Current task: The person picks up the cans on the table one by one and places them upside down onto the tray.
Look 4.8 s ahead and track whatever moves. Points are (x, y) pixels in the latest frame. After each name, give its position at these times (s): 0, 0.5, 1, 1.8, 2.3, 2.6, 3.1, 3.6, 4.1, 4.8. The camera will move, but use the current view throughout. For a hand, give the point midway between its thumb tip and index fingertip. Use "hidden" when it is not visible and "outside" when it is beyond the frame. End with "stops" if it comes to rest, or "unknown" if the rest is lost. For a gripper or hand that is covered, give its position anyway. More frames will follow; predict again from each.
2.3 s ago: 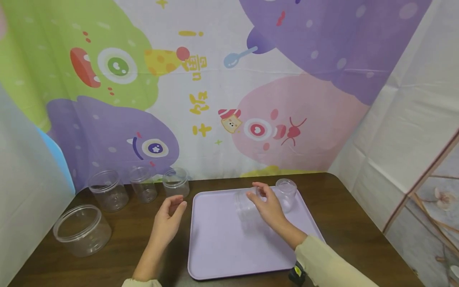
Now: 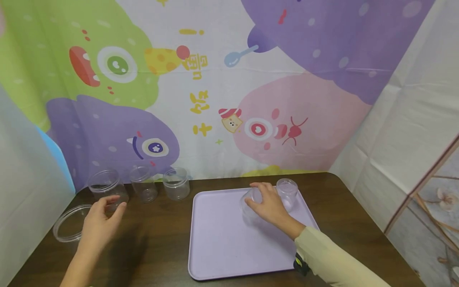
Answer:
left hand: (124, 197) (109, 201) (100, 205) (99, 201) (100, 204) (99, 205) (100, 203) stops

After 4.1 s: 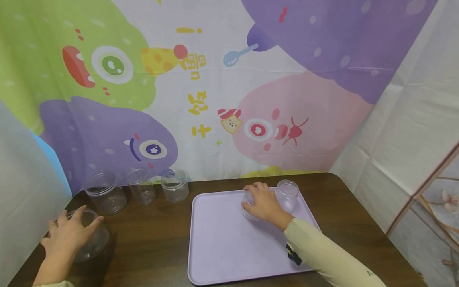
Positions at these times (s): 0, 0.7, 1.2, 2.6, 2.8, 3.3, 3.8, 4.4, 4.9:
large clear plastic can: (80, 235) (80, 236) (81, 236) (91, 228) (96, 227) (114, 223) (131, 219) (154, 217) (170, 218)
left hand: (98, 205) (97, 205) (96, 206) (95, 198) (97, 199) (107, 199) (122, 196) (141, 195) (156, 196)
right hand: (241, 193) (239, 195) (237, 196) (243, 189) (248, 190) (260, 190) (264, 189) (268, 190) (268, 191)

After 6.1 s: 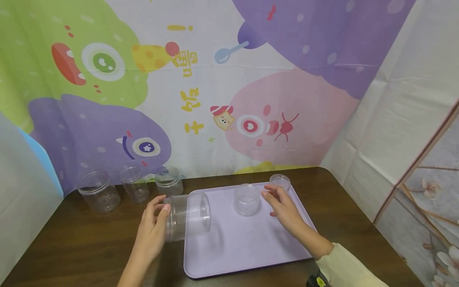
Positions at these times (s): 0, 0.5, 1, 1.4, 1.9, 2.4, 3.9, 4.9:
large clear plastic can: (186, 216) (189, 217) (194, 217) (197, 216) (203, 215) (207, 214) (219, 213) (223, 213)
left hand: (168, 196) (171, 197) (173, 197) (177, 197) (183, 196) (186, 196) (198, 195) (201, 195)
right hand: (260, 187) (258, 187) (254, 188) (251, 188) (249, 188) (246, 188) (236, 191) (236, 191)

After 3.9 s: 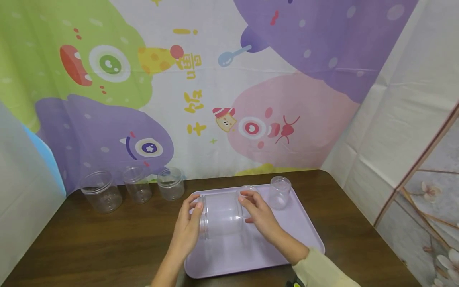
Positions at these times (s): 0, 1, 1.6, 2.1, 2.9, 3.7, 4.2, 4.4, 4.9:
left hand: (200, 196) (203, 196) (203, 195) (203, 197) (202, 197) (193, 197) (179, 193) (172, 191) (165, 191)
right hand: (237, 192) (237, 192) (237, 192) (237, 192) (236, 191) (236, 187) (233, 186) (231, 184) (227, 184)

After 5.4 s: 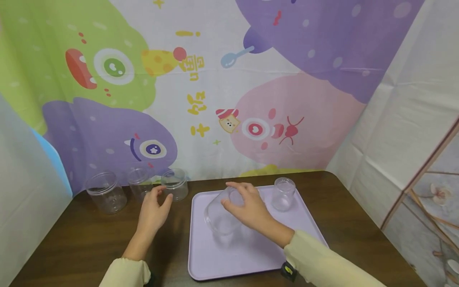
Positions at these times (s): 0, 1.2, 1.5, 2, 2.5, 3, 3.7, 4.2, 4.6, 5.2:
left hand: (169, 188) (168, 182) (169, 179) (177, 174) (181, 173) (182, 173) stops
right hand: (222, 190) (213, 197) (212, 196) unknown

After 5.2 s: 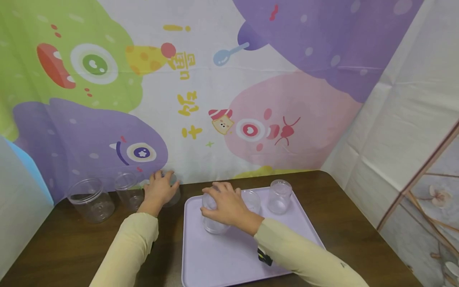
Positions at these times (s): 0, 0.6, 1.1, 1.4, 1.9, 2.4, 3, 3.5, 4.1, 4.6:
medium clear plastic can: (166, 190) (166, 190) (166, 190) (166, 190) (166, 190) (166, 190) (163, 190) (158, 194) (155, 200) (155, 206)
right hand: (202, 197) (200, 195) (201, 195) (199, 195) (198, 196) (197, 195) (199, 192) (207, 190) (222, 190) (231, 190)

